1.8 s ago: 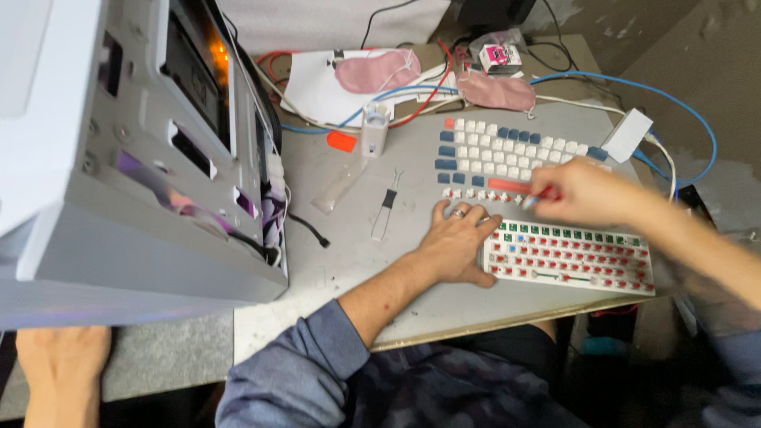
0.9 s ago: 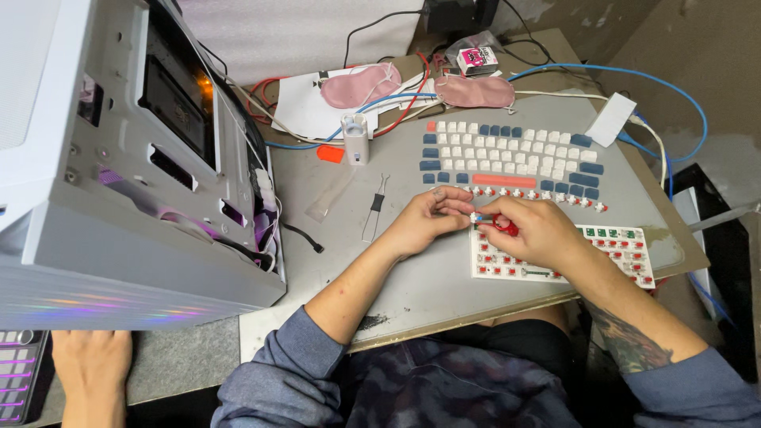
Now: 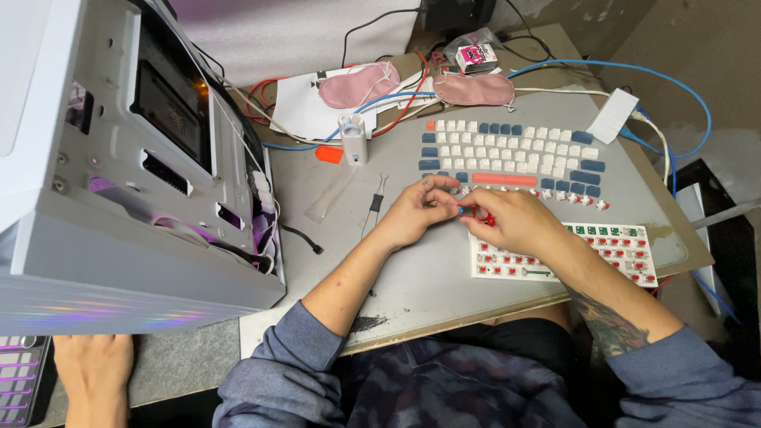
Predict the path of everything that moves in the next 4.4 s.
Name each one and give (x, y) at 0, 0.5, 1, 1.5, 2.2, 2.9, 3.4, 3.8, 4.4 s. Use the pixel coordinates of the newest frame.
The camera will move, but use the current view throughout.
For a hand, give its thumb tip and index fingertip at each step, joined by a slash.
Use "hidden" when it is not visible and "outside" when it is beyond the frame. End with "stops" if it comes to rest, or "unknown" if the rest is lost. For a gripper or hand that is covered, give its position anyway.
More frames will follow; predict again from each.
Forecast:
red switch puller: (482, 216) (480, 211) (494, 209) (499, 209) (511, 232) (491, 237) stops
key switch with blue stem: (460, 210) (453, 210) hidden hidden (439, 201) stops
left hand: (452, 210)/(457, 186) (447, 209)/(451, 183) (443, 212)/(443, 205) (445, 205)/(444, 198) (470, 273)/(467, 208) (475, 285)/(477, 204) (471, 278)/(482, 206) stops
right hand: (464, 225)/(463, 204) (464, 227)/(454, 193) (476, 219)/(469, 186) (481, 221)/(475, 188) (498, 241)/(500, 220) (489, 245)/(489, 219) (490, 243)/(493, 226) (485, 245)/(490, 225) (484, 244)/(487, 220)

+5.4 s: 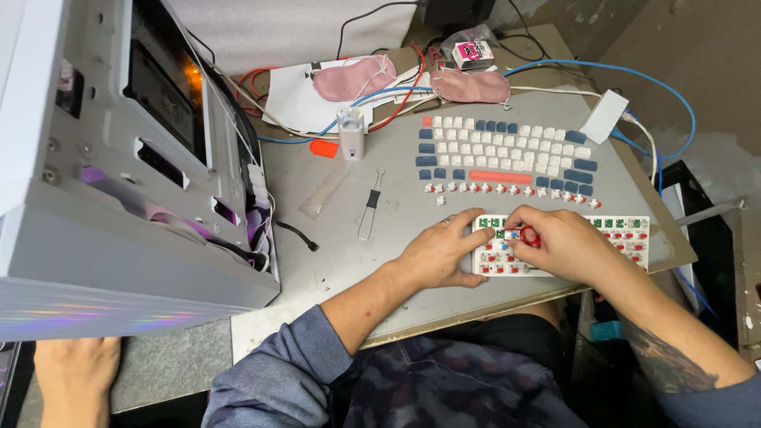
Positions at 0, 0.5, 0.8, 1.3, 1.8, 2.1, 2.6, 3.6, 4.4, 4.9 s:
red switch puller: (529, 237) (524, 237) (524, 236) (512, 235) (508, 234) (505, 234) (506, 244) (496, 230) hidden hidden
left hand: (477, 282)/(490, 235) (477, 280)/(488, 234) (480, 278)/(484, 239) (478, 279)/(489, 214) (477, 279)/(493, 218) (476, 276)/(489, 220) (478, 280)/(488, 230) (483, 279)/(483, 219) (483, 282)/(476, 217) (482, 283)/(472, 219)
right hand: (515, 248)/(514, 228) (510, 247)/(509, 229) (509, 247)/(506, 227) (503, 244)/(501, 221) (506, 243)/(507, 220) (505, 244)/(506, 219) (507, 251)/(508, 228) (497, 243)/(494, 220) (492, 238)/(491, 223) (489, 241)/(485, 224)

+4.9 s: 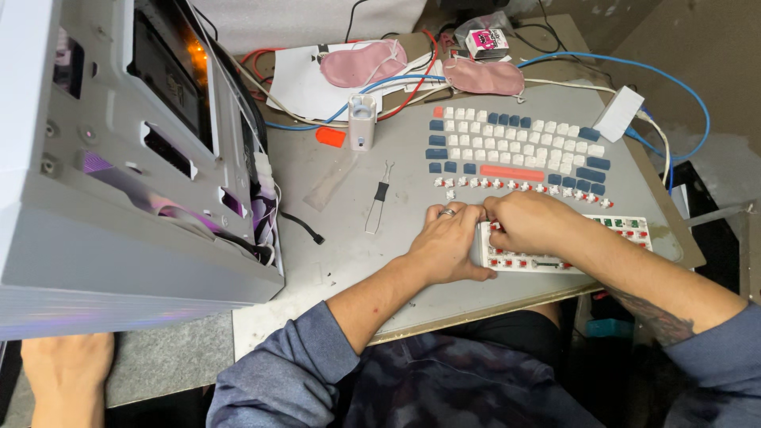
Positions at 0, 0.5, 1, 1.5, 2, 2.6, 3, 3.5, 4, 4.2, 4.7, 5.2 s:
white mechanical keyboard without keycaps: (565, 244) (566, 246) (564, 248) (576, 245) (597, 238) (593, 241) (597, 240) (603, 245) stops
red switch puller: hidden hidden (505, 212) (559, 206) (564, 200) (553, 200) (549, 211) (550, 220) (549, 223) stops
left hand: (490, 281)/(482, 215) (491, 285)/(477, 222) (490, 281)/(483, 218) (485, 271)/(498, 212) (485, 253)/(500, 223) (476, 252)/(491, 207) (498, 261)/(495, 234) (499, 254)/(507, 238) (502, 247)/(502, 237) (502, 247)/(504, 238) (500, 260)/(504, 246) (505, 257)/(505, 242)
right hand: (498, 238)/(494, 221) (499, 240)/(488, 224) (504, 229)/(503, 213) (542, 217)/(546, 201) (549, 201)/(557, 197) (539, 203)/(541, 195) (541, 213)/(543, 206) (547, 223)/(549, 215) (547, 226)/(548, 218) stops

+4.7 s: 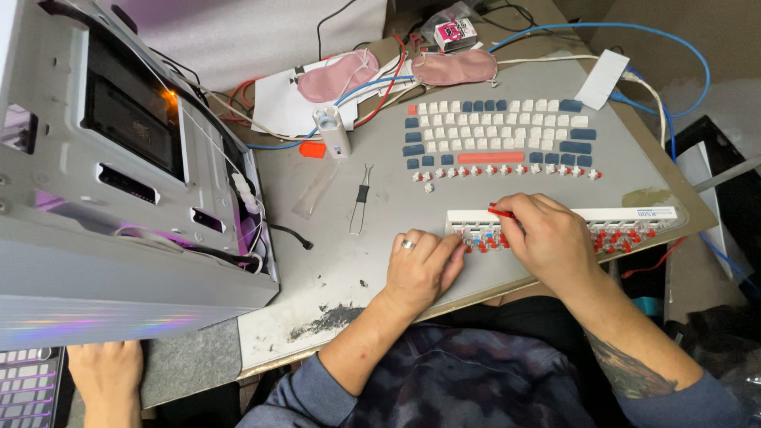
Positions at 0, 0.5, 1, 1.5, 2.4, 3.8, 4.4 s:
white mechanical keyboard without keycaps: (560, 231) (558, 230) (558, 230) (559, 231) (560, 233) (531, 223) (527, 223)
red switch puller: (503, 213) (501, 213) (500, 211) (501, 213) (500, 219) (474, 209) (464, 214)
left hand: (462, 250)/(460, 236) (464, 247)/(459, 231) (464, 247)/(459, 232) (456, 243)/(449, 218) (455, 242)/(448, 221) (453, 265)/(442, 194) (453, 272)/(445, 194)
right hand: (503, 215)/(503, 207) (500, 216)/(500, 208) (499, 213)/(500, 206) (501, 216)/(501, 208) (500, 220)/(499, 212) (470, 214)/(471, 209) (473, 222)/(473, 213)

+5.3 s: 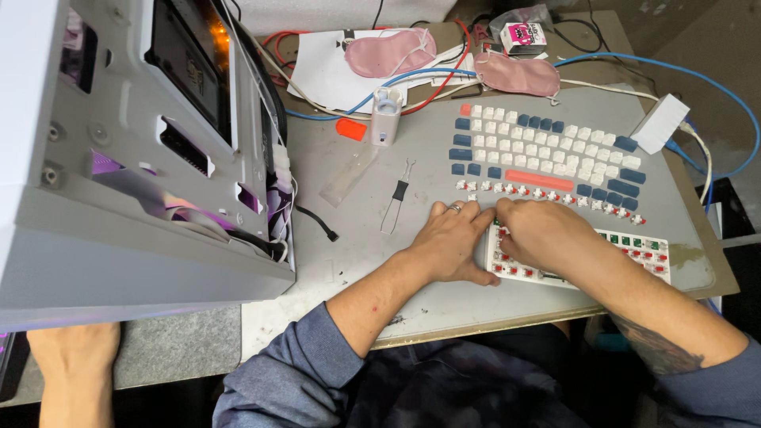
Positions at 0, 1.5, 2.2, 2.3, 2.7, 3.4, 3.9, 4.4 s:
red switch puller: (503, 229) (507, 241) (507, 241) (506, 241) (513, 234) (542, 227) (503, 219) (517, 222)
key switch with red stem: hidden hidden hidden hidden hidden (510, 224) (480, 207) (487, 214)
left hand: (492, 291)/(491, 218) (494, 291)/(492, 214) (494, 290)/(496, 213) (493, 289)/(494, 213) (490, 293)/(493, 222) (490, 255)/(489, 203) (469, 208)/(470, 207) (473, 210)/(477, 210)
right hand: (506, 243)/(509, 220) (504, 248)/(506, 235) (505, 247)/(508, 231) (505, 246)/(506, 230) (510, 247)/(501, 228) (522, 240)/(521, 218) (496, 231)/(489, 205) (503, 235)/(493, 205)

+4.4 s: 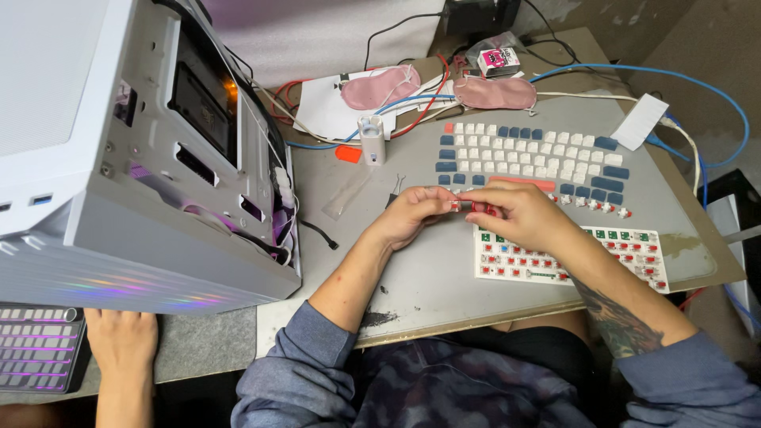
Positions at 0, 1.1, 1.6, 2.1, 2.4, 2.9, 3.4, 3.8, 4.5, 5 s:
red switch puller: (482, 209) (476, 221) (491, 221) (492, 211) (496, 211) (506, 209) (510, 212) (536, 208) (565, 221) (553, 223)
key switch with red stem: (458, 206) (448, 218) (429, 211) (433, 205) (442, 205) (444, 201) (445, 203) (446, 200) (448, 194) (448, 194)
left hand: (449, 205)/(454, 205) (441, 217)/(452, 216) (422, 212)/(426, 211) (434, 209)/(428, 205) (442, 209)/(438, 205) (437, 208)/(441, 196) (442, 209)/(446, 198) (476, 215)/(472, 212) (496, 218)/(511, 209) (522, 231)/(533, 212)
right hand: (471, 221)/(460, 196) (467, 236)/(464, 204) (480, 233)/(489, 215) (480, 225)/(486, 210) (484, 227)/(493, 212) (494, 225)/(502, 208) (499, 225)/(505, 207) (523, 219)/(524, 202) (580, 213)/(556, 212) (566, 211)/(543, 211)

